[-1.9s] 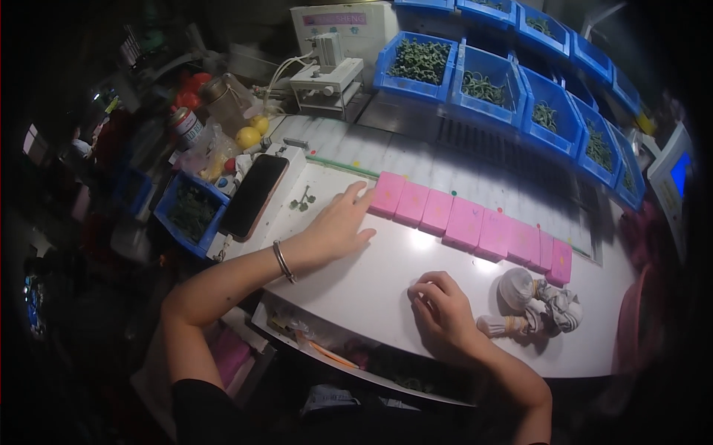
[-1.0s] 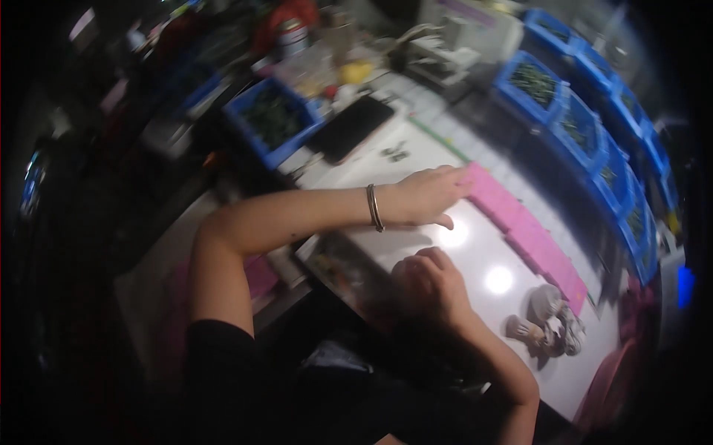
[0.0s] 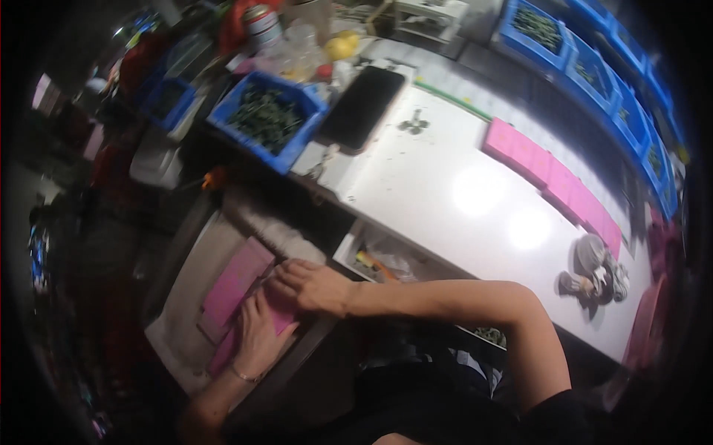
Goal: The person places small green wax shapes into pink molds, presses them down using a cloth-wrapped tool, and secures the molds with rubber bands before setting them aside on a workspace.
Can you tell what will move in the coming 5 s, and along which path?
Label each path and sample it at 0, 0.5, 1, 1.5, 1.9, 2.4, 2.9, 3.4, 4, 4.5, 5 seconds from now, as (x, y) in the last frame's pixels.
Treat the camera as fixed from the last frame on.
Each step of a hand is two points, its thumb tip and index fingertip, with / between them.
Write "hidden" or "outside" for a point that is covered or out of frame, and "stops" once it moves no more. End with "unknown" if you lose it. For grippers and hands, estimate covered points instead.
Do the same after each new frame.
pink mold block: (281, 303) (487, 255) (551, 239) (549, 242) (547, 245) (550, 241) (553, 242) (554, 242) (561, 271) (558, 277) (537, 302)
pink mold block: (341, 288) (443, 256) (537, 218) stops
small pink mold block: hidden hidden hidden (507, 68) (499, 85) (473, 132) (208, 231) (221, 219) (294, 229) stops
dark rubber band: hidden hidden hidden (558, 226) (558, 227) hidden hidden hidden (573, 257) (573, 263) (565, 294)
left hand: (292, 326)/(261, 286) (424, 287)/(442, 210) (515, 246)/(538, 188) (527, 121)/(520, 104) (502, 67)/(492, 60) (452, 129)/(438, 129) (213, 225)/(212, 233) (238, 221)/(217, 228) (577, 233)/(565, 263) (575, 261)/(551, 286) (553, 310)/(531, 311)
right hand: (299, 296)/(275, 276) (487, 276)/(496, 220) (541, 265)/(561, 221) (535, 267)/(555, 221) (536, 272)/(555, 225) (539, 264)/(560, 218) (545, 257)/(561, 216) (547, 268)/(570, 216) (560, 307)/(588, 252) (572, 283)/(583, 263) (565, 299)/(563, 298)

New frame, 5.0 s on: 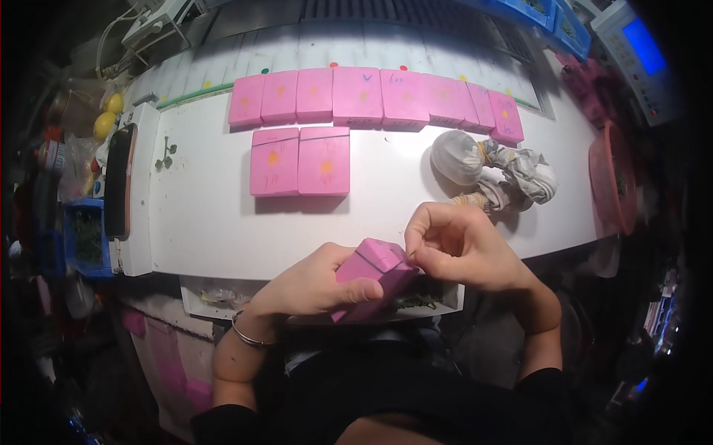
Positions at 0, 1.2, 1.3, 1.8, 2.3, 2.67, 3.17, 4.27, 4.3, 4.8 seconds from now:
pink mold block: (373, 276) (372, 238) (371, 237) (344, 245) (377, 242) (352, 234) (365, 288) stops
dark rubber band: (390, 267) (384, 170) stops
green wax shape: hidden hidden hidden (338, 220) (347, 212) (352, 207) (385, 272) (386, 240) stops
left hand: (385, 292)/(386, 278) (343, 210)/(388, 195) (337, 208)/(387, 194) (274, 208)/(358, 196) (370, 248)/(399, 217) (304, 183)/(385, 203) (348, 303)/(366, 176) (328, 199)/(401, 229) (327, 199)/(401, 233) (344, 206)/(395, 227)
right hand: (414, 258)/(411, 256) (377, 264)/(383, 203) (373, 263)/(386, 209) (392, 324)/(398, 278) (380, 286)/(373, 256) (350, 319)/(351, 295) (395, 186)/(367, 219) (362, 275)/(377, 218) (363, 276)/(379, 220) (368, 259)/(380, 218)

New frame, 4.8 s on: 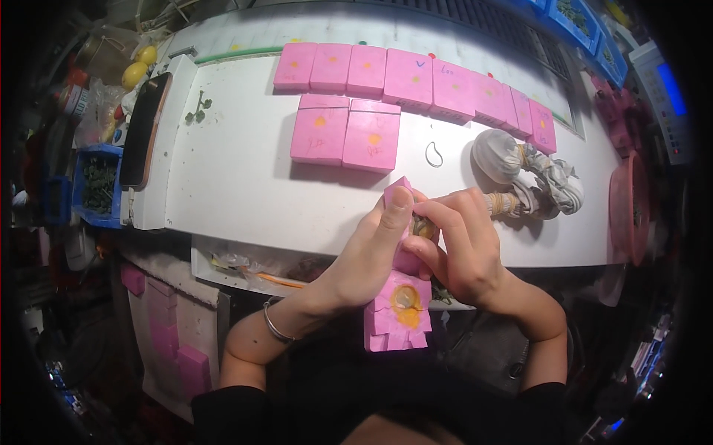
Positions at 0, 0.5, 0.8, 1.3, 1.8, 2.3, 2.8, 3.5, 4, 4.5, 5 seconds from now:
pink mold block: (401, 273) (400, 268) (400, 268) (405, 273) (413, 276) (415, 274) (396, 259) (415, 257) (405, 220) (409, 219) (418, 214)
green wax shape: (422, 226) (423, 230) (424, 233) (425, 237) (445, 255) (445, 251) (422, 227) (456, 223) outside hidden hidden
left hand: (395, 179)/(434, 213) (403, 185)/(425, 217) (406, 184)/(425, 222) (422, 201)/(444, 220) (439, 223)/(453, 222) (441, 217)/(456, 218) (419, 194)/(435, 195) (435, 194)/(454, 197) (402, 168)/(420, 166) (402, 176)/(419, 169) (395, 181)/(433, 183)
right hand: (404, 240)/(424, 200) (412, 228)/(421, 202) (420, 221)/(425, 207) (429, 234)/(439, 215) (467, 225)/(462, 210) (455, 229)/(465, 216) (458, 250)/(467, 238) (466, 212)/(464, 201) outside outside (436, 265)/(424, 230)

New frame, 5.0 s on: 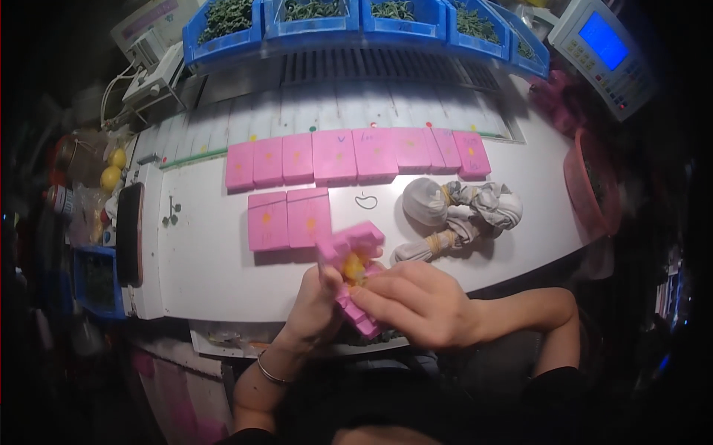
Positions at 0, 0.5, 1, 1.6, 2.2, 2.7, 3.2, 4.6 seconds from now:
pink mold block: (354, 278) (339, 268) (375, 266) (383, 269) (380, 261) (387, 260) (384, 262) (397, 259)
round-headed cloth pouch: (451, 197) (448, 204) (515, 201) (519, 211) stops
long cloth-wrapped tool: (436, 244) (436, 244) (436, 244) (423, 241) (426, 226) (414, 232) (419, 231) (452, 230)
left hand: (321, 262)/(371, 245) (288, 219)/(356, 235) (341, 215)/(386, 236) (349, 216)/(390, 233) (348, 208)/(390, 233) (356, 207)/(396, 217) (362, 208)/(399, 224) (385, 253)/(372, 219)
right hand: (382, 314)/(358, 290) (460, 214)/(444, 179) (521, 219)/(515, 186) (421, 260)/(403, 226) (429, 249)/(399, 221) (416, 247)/(387, 232) (418, 248)/(398, 243) (421, 283)/(419, 263)

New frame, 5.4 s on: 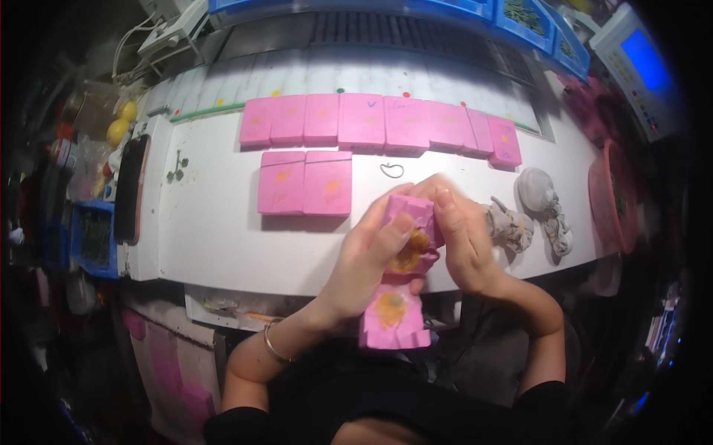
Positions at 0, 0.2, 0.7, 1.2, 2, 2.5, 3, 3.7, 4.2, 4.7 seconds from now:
pink mold block: (403, 270) (397, 290) (386, 262) (393, 255) (394, 252) (405, 269) (405, 267) (433, 265) (421, 268) (382, 254)
long cloth-wrapped tool: (495, 220) (495, 220) (472, 212) (451, 207) (454, 228) (434, 251) (432, 243) (454, 242) (468, 241) (468, 241)
left hand: (402, 209)/(408, 193) (403, 259)/(406, 196) (372, 189)/(402, 197) (377, 189)/(405, 198) (370, 187)/(401, 190) (370, 189)/(401, 189) (376, 191)/(407, 189) (393, 286)/(433, 200) (432, 319)/(432, 219) (390, 271)/(388, 226)
right hand: (434, 199)/(410, 201) (413, 202)/(384, 225) (472, 229)/(455, 188) (448, 240)/(425, 211) (449, 259)/(424, 226) (435, 274)/(409, 254) (435, 269)/(408, 239) (436, 289)/(460, 243) (418, 294)/(432, 242) (396, 180)/(404, 169)

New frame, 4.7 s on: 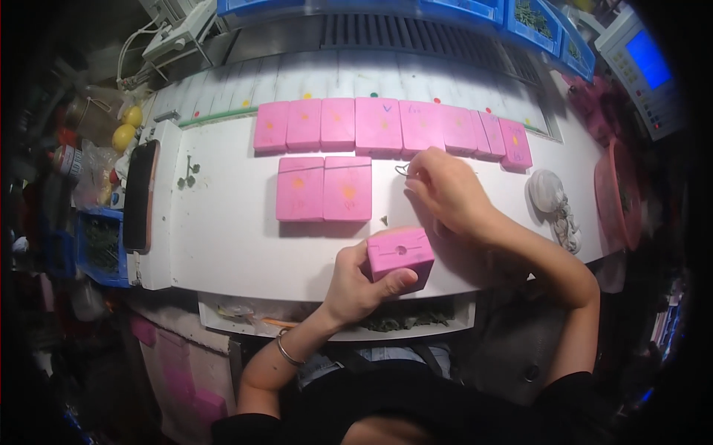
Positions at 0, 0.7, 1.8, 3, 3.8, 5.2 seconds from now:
pink mold block: (401, 258) (383, 258) (437, 281) (449, 253) (284, 170) (158, 87)
pink mold block: (348, 189) (348, 189) (348, 189) (348, 189) (348, 189) (368, 237)
dark rubber band: (403, 170) (422, 231) (431, 273) (393, 254) hidden hidden
left hand: (411, 275)/(405, 230) (409, 290)/(404, 227) (441, 305)/(425, 274) (404, 268)/(400, 252) (257, 167)/(293, 165) (342, 185)/(400, 220)
right hand: (412, 184)/(420, 173) (432, 234)/(432, 232) (422, 294)/(413, 250) (642, 108)/(642, 101) (636, 118)/(635, 109) (384, 280)/(383, 190)

